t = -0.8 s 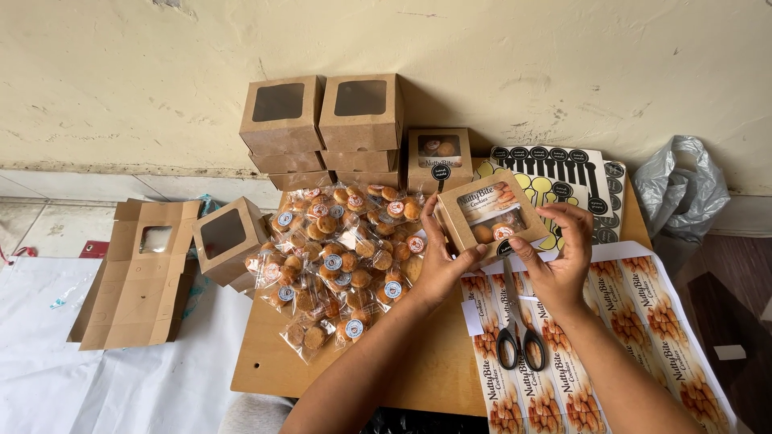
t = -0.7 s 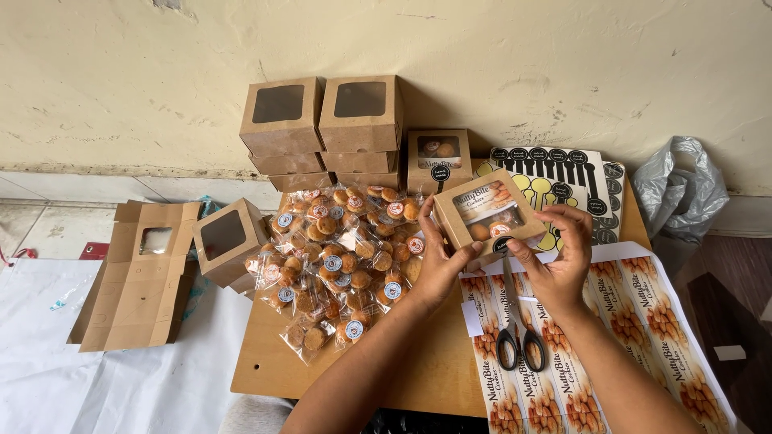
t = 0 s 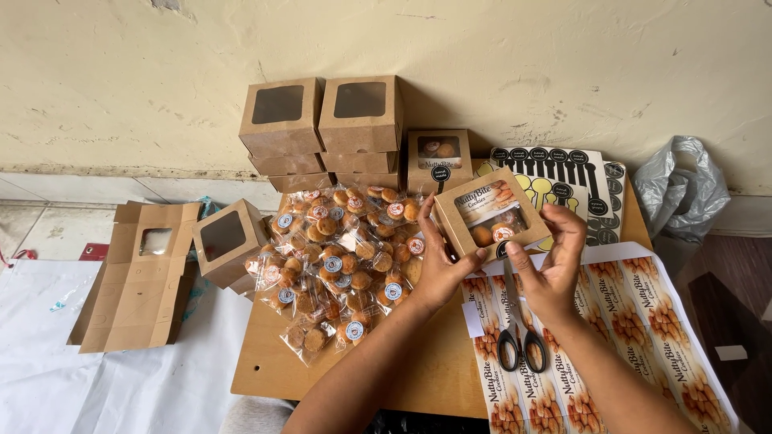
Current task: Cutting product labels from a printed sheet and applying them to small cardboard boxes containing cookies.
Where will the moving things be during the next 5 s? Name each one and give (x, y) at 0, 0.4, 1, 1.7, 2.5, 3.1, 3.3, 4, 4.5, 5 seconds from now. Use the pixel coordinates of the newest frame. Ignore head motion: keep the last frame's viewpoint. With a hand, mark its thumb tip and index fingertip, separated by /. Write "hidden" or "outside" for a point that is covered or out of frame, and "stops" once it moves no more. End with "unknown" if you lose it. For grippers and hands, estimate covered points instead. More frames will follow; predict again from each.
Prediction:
labeled kraft box filled with cookies: (491, 216) (482, 208) (483, 211) (471, 205) (480, 209) (484, 209) (485, 214) (495, 201) (454, 144) (439, 150)
left hand: (481, 249)/(434, 194) (479, 246)/(419, 190) (476, 242)/(423, 193) (458, 228)/(417, 195) (474, 242)/(418, 194) (478, 247)/(420, 195) (476, 250)/(423, 195) (461, 249)/(440, 199) (450, 210)/(432, 191) (431, 189)/(418, 175)
right hand: (514, 241)/(543, 223) (510, 242)/(519, 233) (526, 230)/(542, 217) (525, 236)/(491, 230) (538, 247)/(507, 246) (541, 236)/(506, 236) (552, 227)/(549, 190) (532, 190)/(515, 184) (483, 128)/(492, 138) (471, 135)/(483, 143)

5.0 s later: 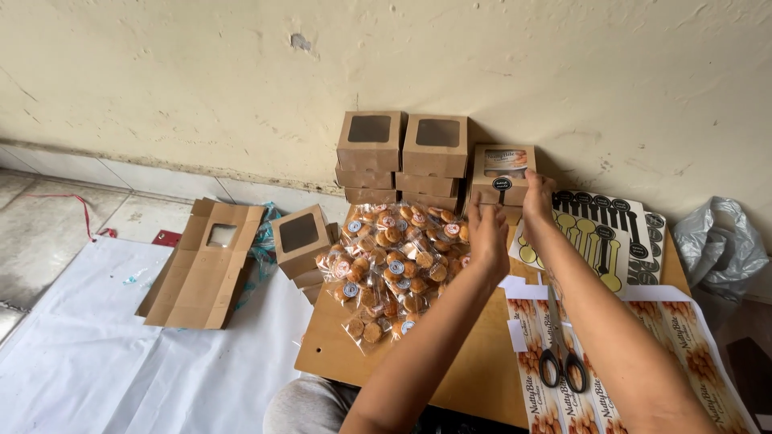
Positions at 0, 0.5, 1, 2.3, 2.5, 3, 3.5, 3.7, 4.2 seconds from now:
labeled kraft box filled with cookies: (503, 176) (482, 172) (503, 168) stops
empty kraft window box: (437, 145) (437, 145) (428, 138) (550, 230) (553, 230) (534, 242) (541, 242) (537, 239) (565, 236)
left hand: (495, 206)/(481, 196) (425, 301)/(434, 284) (421, 258)/(422, 237) (525, 231)/(516, 200) (534, 248)/(518, 199) (531, 251)/(499, 214) (539, 269)/(500, 212) (539, 266)/(489, 206) (553, 281)/(516, 207)
right hand: (529, 169)/(536, 178) (480, 152)/(491, 143) (444, 134)/(467, 151) (560, 267)/(574, 208) (571, 254)/(568, 213) (541, 279)/(560, 223) (548, 283)/(563, 228) (550, 281)/(562, 225) (598, 254)/(592, 230)

